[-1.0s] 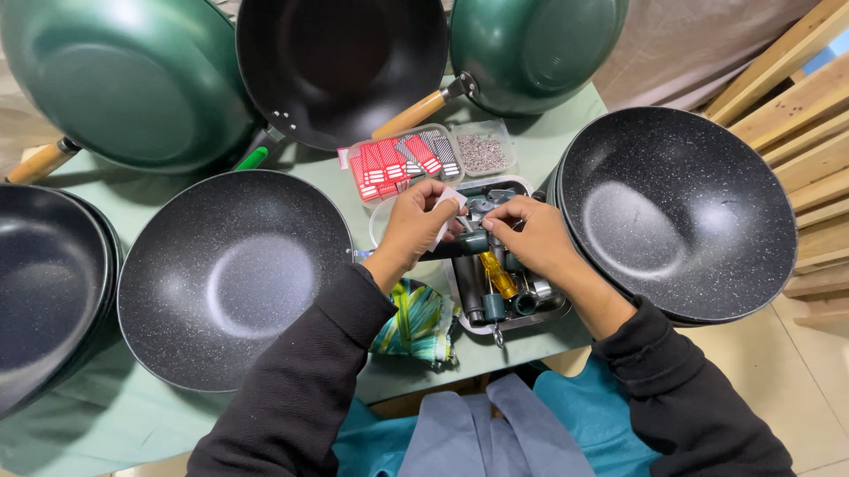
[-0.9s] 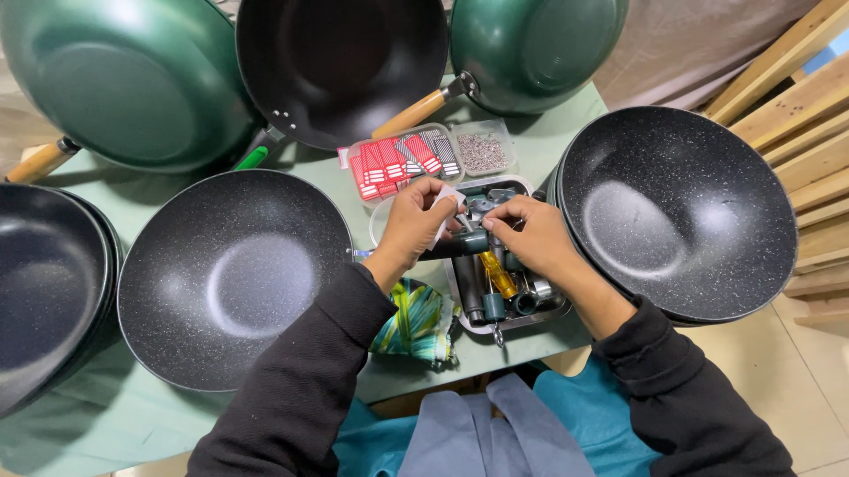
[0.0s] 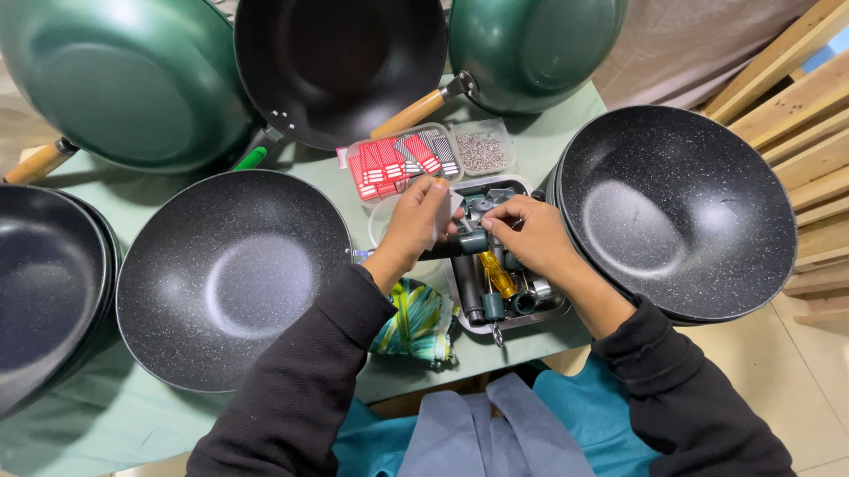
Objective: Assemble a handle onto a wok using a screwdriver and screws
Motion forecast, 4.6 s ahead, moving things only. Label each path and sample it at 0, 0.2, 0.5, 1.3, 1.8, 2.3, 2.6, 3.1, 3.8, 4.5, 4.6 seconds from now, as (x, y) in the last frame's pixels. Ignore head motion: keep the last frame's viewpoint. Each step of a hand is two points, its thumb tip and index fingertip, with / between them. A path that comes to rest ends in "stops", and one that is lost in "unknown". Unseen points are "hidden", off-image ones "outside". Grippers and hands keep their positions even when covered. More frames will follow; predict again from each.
red striped sticker label with white backing: (447, 209) (444, 208) (456, 202) (454, 203) (440, 197) (443, 212) (450, 220) (451, 224) (453, 214) (471, 221) (471, 221)
left hand: (444, 184)/(451, 196) (468, 203)/(458, 196) (449, 194)/(466, 185) (444, 193)/(444, 171) (428, 193)/(437, 181) (454, 197)/(455, 195) (458, 197)/(459, 206) (456, 208)/(460, 214) (456, 222)/(453, 208) (472, 217)/(477, 212) (471, 217)/(476, 212)

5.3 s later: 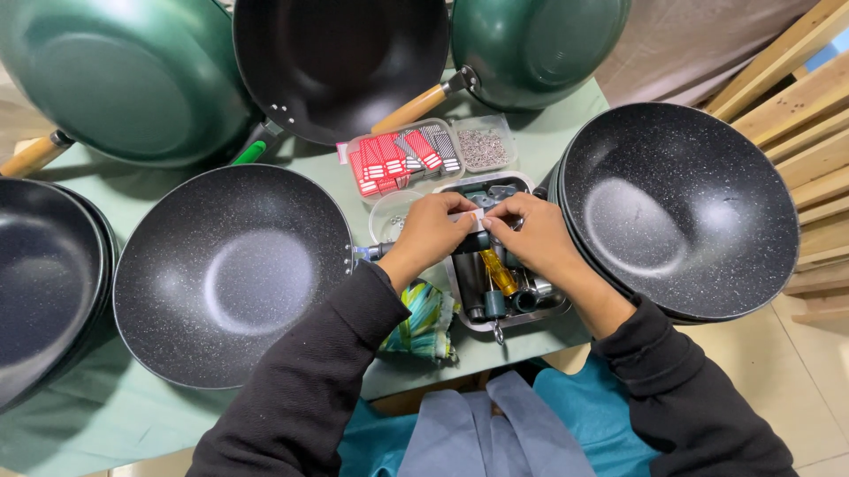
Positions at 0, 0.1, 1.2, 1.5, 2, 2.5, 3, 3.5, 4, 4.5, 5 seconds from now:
red striped sticker label with white backing: (472, 219) (472, 218) (477, 220) (474, 222) (477, 226) (485, 221) (489, 223) (486, 211) (485, 221) (486, 226) (480, 220)
left hand: (473, 215)/(478, 207) (475, 214)/(479, 208) (473, 215)/(479, 215) (474, 222)/(477, 220) (473, 218)/(472, 225) (479, 219)/(475, 218) (489, 219)/(480, 221) (490, 219)/(482, 220) (489, 226)/(489, 216) (493, 230)/(493, 221) (490, 232)/(494, 214)
right hand: (490, 221)/(488, 216) (490, 222)/(488, 216) (482, 223)/(483, 220) (482, 223)/(484, 223) (486, 228)/(486, 221) (512, 230)/(507, 226) (496, 231)/(493, 224) (492, 228)/(493, 225) stops

